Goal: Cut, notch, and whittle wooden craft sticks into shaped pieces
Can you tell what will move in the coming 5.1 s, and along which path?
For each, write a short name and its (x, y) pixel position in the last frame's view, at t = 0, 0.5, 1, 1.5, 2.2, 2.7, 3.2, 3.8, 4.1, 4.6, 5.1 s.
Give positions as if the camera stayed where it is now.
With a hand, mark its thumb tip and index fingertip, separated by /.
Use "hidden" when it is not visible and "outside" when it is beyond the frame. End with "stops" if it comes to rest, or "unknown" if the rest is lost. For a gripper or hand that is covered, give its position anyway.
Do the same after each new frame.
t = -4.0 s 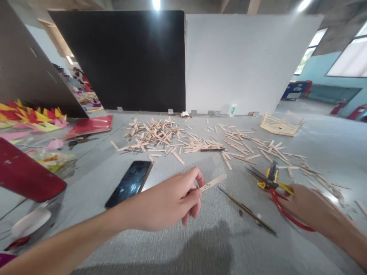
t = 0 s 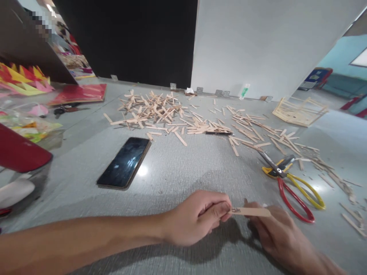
wooden craft stick with dark markings: (249, 212) (250, 218) (253, 225) (237, 195) (225, 189) (230, 188) (240, 187) (236, 177) (229, 179) (229, 184) (229, 187)
slim craft knife: hidden hidden hidden (251, 207) (249, 206) (257, 205) (266, 206) (278, 185) (262, 211) (256, 211) (256, 215)
left hand: (234, 204)/(221, 226) (237, 207)/(222, 227) (240, 214)/(224, 233) (230, 189)/(231, 213) (217, 199)/(211, 211) (224, 205)/(219, 193) (244, 208)/(243, 213) (241, 196)/(228, 216) (228, 193)/(217, 212) (225, 195)/(216, 213) (219, 195)/(212, 211)
right hand: (255, 215)/(244, 219) (256, 213)/(250, 226) (259, 220)/(252, 237) (251, 214)/(242, 214) (273, 233)/(242, 196) (257, 212)/(240, 201) (254, 201)/(244, 210) (258, 186)/(254, 195) (247, 212)/(233, 197) (241, 211)/(226, 198) (237, 210)/(233, 227)

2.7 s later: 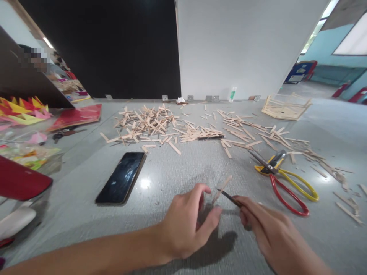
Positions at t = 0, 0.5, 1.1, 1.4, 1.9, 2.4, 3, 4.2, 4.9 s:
wooden craft stick with dark markings: (221, 190) (229, 188) (221, 179) (219, 181) (220, 186) stops
slim craft knife: (238, 203) (244, 203) (256, 182) (242, 209) (240, 210) (238, 213) (234, 210) (230, 208) (234, 204)
left hand: (216, 207)/(212, 196) (231, 208)/(234, 213) (224, 196)/(218, 217) (218, 195)/(210, 215) (217, 198)/(211, 216) (213, 198)/(208, 215) (212, 198)/(209, 215) (213, 195)/(208, 211) (214, 193)/(212, 209)
right hand: (249, 210)/(233, 202) (244, 200)/(237, 210) (248, 185)/(247, 194) (238, 211)/(227, 198) (234, 211)/(222, 200) (231, 211)/(229, 228) (226, 208)/(230, 232) (221, 203)/(226, 228) (224, 201)/(223, 219)

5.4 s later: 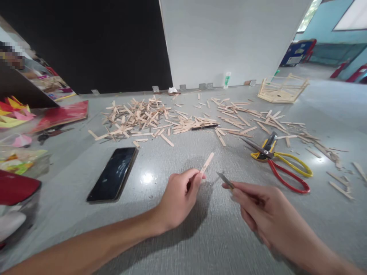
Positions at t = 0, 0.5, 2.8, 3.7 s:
wooden craft stick with dark markings: (206, 164) (212, 171) (220, 181) (216, 174)
slim craft knife: (236, 190) (232, 198) (226, 201) (237, 197)
left hand: (203, 177)/(203, 190) (208, 181)/(208, 194) (209, 190)/(206, 204) (210, 184)/(211, 200)
right hand: (230, 193)/(226, 208) (227, 199)/(215, 196) (217, 195)/(230, 218) (232, 199)/(229, 221)

